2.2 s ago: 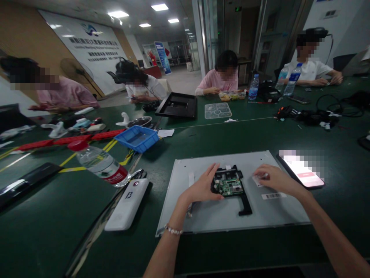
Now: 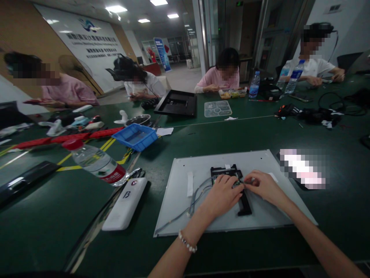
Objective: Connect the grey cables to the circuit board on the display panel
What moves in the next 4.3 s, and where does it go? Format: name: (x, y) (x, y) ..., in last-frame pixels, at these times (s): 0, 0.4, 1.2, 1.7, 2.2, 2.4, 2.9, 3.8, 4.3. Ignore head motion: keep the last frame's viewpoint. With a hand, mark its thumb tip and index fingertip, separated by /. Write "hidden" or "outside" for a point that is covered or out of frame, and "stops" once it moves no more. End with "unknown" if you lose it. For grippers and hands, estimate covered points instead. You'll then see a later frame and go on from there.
long white tape strip: (190, 184) (190, 184) (191, 189) (197, 194) (196, 198) (196, 192) (200, 194) (200, 195) (198, 190)
left hand: (242, 195)/(244, 188) (242, 196)/(246, 184) (191, 180)/(194, 175) (191, 179)/(193, 179) (193, 193)/(197, 186) (199, 201)/(202, 192) (200, 200)/(200, 187) (203, 196)/(203, 184) (201, 208)/(205, 205)
right hand: (247, 185)/(244, 183) (248, 183)/(245, 182) (250, 181)/(246, 180) (248, 182)/(241, 179) (207, 230)/(201, 209) (203, 244)/(198, 212) (204, 258)/(201, 216) (256, 185)/(248, 180) (248, 186)/(246, 186)

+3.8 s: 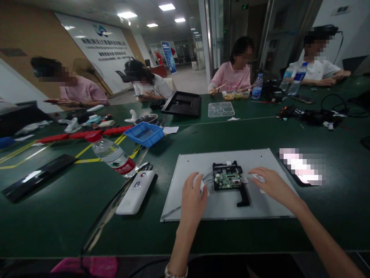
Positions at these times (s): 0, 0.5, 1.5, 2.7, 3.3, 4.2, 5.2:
long white tape strip: (202, 184) (200, 180) (194, 177) (189, 176) (189, 176) (189, 172) (189, 172)
small white tape piece: (229, 163) (229, 163) (233, 164) (245, 161) stops
short white tape strip: (245, 180) (245, 180) hidden (252, 175) stops
left hand: (204, 186)/(205, 176) (202, 197)/(206, 196) (191, 189)/(194, 186) (189, 190)/(193, 186) (184, 188)/(189, 180) (217, 160)/(219, 153) (219, 193)/(220, 160)
right hand: (254, 179)/(247, 174) (246, 180)/(244, 180) (230, 164)/(227, 164) (251, 163)/(246, 161) (251, 163)/(246, 161) (248, 165)/(244, 162) (248, 161)/(245, 161)

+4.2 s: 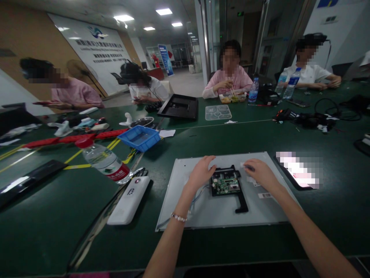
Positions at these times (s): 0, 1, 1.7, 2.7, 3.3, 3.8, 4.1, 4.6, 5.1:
small white tape piece: (243, 164) (242, 163) (227, 168) stops
short white tape strip: (250, 180) (250, 180) (250, 180) (250, 180) (249, 179) (244, 181) (243, 185) stops
left hand: (215, 165)/(217, 158) (218, 199)/(218, 165) (219, 199)/(218, 166) (218, 199)/(218, 165) (218, 199)/(218, 165) (218, 199)/(218, 165) (220, 196)/(221, 164) (239, 192)/(245, 184) (238, 193)/(245, 183)
right hand: (247, 169)/(243, 166) (247, 165)/(244, 165) (230, 169)/(227, 171) (247, 169)/(242, 166) (251, 180)/(249, 180) (248, 181)/(243, 180) (246, 182)/(242, 179) (245, 184)/(241, 178) (246, 185)/(241, 182)

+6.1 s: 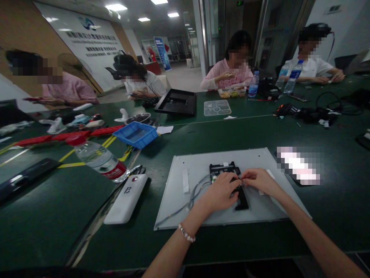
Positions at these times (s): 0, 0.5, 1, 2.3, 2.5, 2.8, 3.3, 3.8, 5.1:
small white tape piece: (225, 164) (225, 164) (225, 164) (225, 164) (225, 164) (225, 164) (225, 164) (225, 164) (238, 161)
short white tape strip: (242, 183) (242, 183) (243, 183) (243, 183) (242, 183) (244, 182) (252, 176) (256, 172) (254, 176)
left hand: (237, 194)/(245, 184) (238, 192)/(244, 185) (220, 174)/(226, 167) (217, 197)/(218, 162) stops
right hand: (244, 181)/(241, 180) (245, 181)/(240, 179) (242, 169)/(238, 166) (245, 172)/(241, 171) (244, 183)/(241, 179) (246, 184)/(241, 181) (258, 175)/(258, 177) (258, 166)/(260, 169) (244, 164)/(241, 166)

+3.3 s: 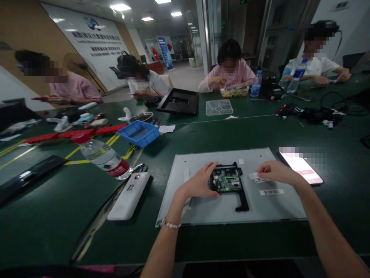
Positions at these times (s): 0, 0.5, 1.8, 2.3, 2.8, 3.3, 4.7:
long white tape strip: (186, 177) (186, 177) (186, 177) (186, 177) (186, 177) (187, 182) (196, 182)
right hand: (259, 175)/(260, 177) (259, 166)/(261, 169) (245, 163)/(242, 166) (257, 169)/(250, 164) (266, 176)/(260, 172) (250, 170)/(246, 166) (258, 160)/(252, 157)

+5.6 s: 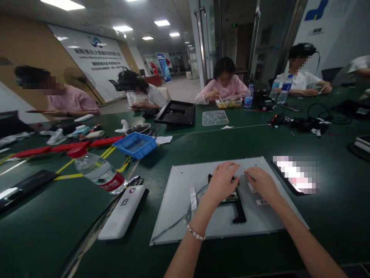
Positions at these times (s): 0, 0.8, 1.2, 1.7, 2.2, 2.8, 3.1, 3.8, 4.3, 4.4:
left hand: (237, 178)/(241, 166) (239, 201)/(238, 169) (246, 199)/(247, 196) (237, 193)/(226, 163) (240, 203)/(234, 174) (232, 190)/(232, 181) (227, 201)/(228, 203) (228, 198)/(231, 194) (227, 195)/(228, 172) (227, 196)/(225, 171)
right hand: (249, 175)/(244, 174) (250, 174)/(244, 172) (251, 173)/(245, 171) (250, 173)/(245, 172) (250, 175)/(245, 173) (251, 174)/(245, 173) (250, 174)/(244, 173) (250, 175)/(244, 174) (239, 168)/(233, 165) (233, 168)/(226, 164)

